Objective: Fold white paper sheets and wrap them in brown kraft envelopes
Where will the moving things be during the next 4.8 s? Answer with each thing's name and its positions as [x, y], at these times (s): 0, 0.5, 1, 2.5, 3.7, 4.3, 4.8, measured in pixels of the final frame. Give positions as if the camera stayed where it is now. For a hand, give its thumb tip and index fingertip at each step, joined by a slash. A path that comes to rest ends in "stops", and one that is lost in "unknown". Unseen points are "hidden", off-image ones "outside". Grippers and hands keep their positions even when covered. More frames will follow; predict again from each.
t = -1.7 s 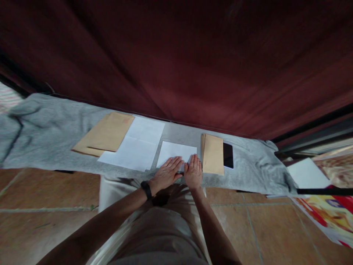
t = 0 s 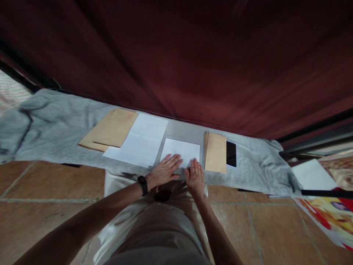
left hand: [179, 177]/[183, 162] [179, 177]/[180, 163] [180, 176]/[181, 162] [183, 160]/[184, 149] [176, 166]/[178, 155] stops
right hand: [187, 170]/[192, 161] [179, 160]/[179, 153] [181, 152]/[181, 145] [189, 162]/[194, 153] stops

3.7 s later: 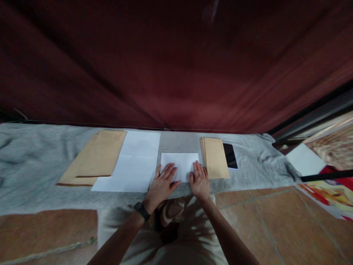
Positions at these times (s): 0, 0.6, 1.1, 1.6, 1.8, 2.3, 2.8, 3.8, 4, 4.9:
left hand: [179, 182]/[178, 170] [178, 182]/[177, 170] [178, 181]/[177, 169] [176, 179]/[175, 167] [175, 175]/[172, 165] [164, 161]/[161, 153] [165, 160]/[161, 151] [162, 156]/[160, 148] [164, 156]/[163, 147] [165, 158]/[162, 148]
right hand: [192, 175]/[194, 163] [192, 174]/[194, 164] [193, 174]/[194, 164] [193, 174]/[194, 163] [193, 174]/[194, 163] [182, 173]/[183, 162] [176, 170]/[177, 160] [180, 164]/[180, 156] [181, 163]/[181, 155] [178, 163]/[178, 155]

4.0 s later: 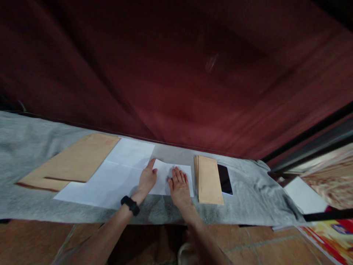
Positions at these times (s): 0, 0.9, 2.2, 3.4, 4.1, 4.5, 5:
left hand: [154, 170]/[155, 159] [154, 171]/[154, 160] [173, 182]/[171, 170] [171, 186]/[172, 174] [170, 186]/[173, 175] [171, 200]/[176, 185] [166, 198]/[175, 191]
right hand: [171, 180]/[172, 170] [168, 179]/[169, 170] [170, 181]/[170, 171] [178, 180]/[181, 170] [174, 178]/[175, 169] stops

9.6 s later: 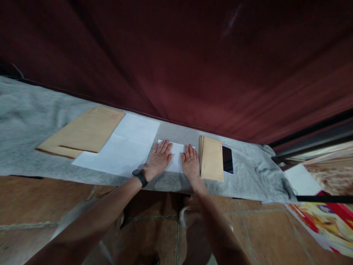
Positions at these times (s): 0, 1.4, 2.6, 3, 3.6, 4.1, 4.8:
right hand: [183, 155]/[186, 146] [177, 159]/[181, 149] [177, 159]/[181, 149] [177, 159]/[181, 150] [177, 159]/[181, 150] [176, 156]/[177, 147] [175, 158]/[176, 148]

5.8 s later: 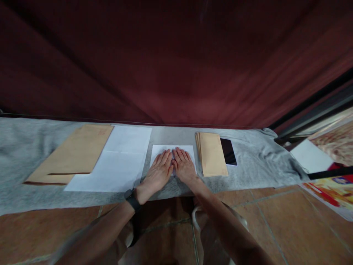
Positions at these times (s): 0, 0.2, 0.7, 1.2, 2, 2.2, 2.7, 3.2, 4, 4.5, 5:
folded white paper sheet: [173, 160] [173, 160] [173, 160] [173, 160] [173, 160] [173, 160] [173, 160] [173, 158] [191, 140] [177, 149] [174, 154]
left hand: [171, 167]/[173, 155] [173, 166]/[176, 154] [172, 165]/[170, 152] [171, 165]/[173, 153] [161, 163]/[157, 153] [157, 163]/[156, 152] [161, 163]/[160, 152] [159, 161]/[153, 145] [168, 159]/[166, 154] [165, 160]/[162, 149] [160, 160]/[158, 145]
right hand: [173, 161]/[173, 151] [175, 161]/[174, 151] [181, 159]/[184, 149] [173, 160]/[172, 151] [180, 160]/[184, 149] [180, 160]/[186, 150] [171, 170]/[172, 157] [167, 178]/[169, 160] [197, 150]/[193, 143] [185, 155]/[180, 154] [170, 171]/[164, 175]

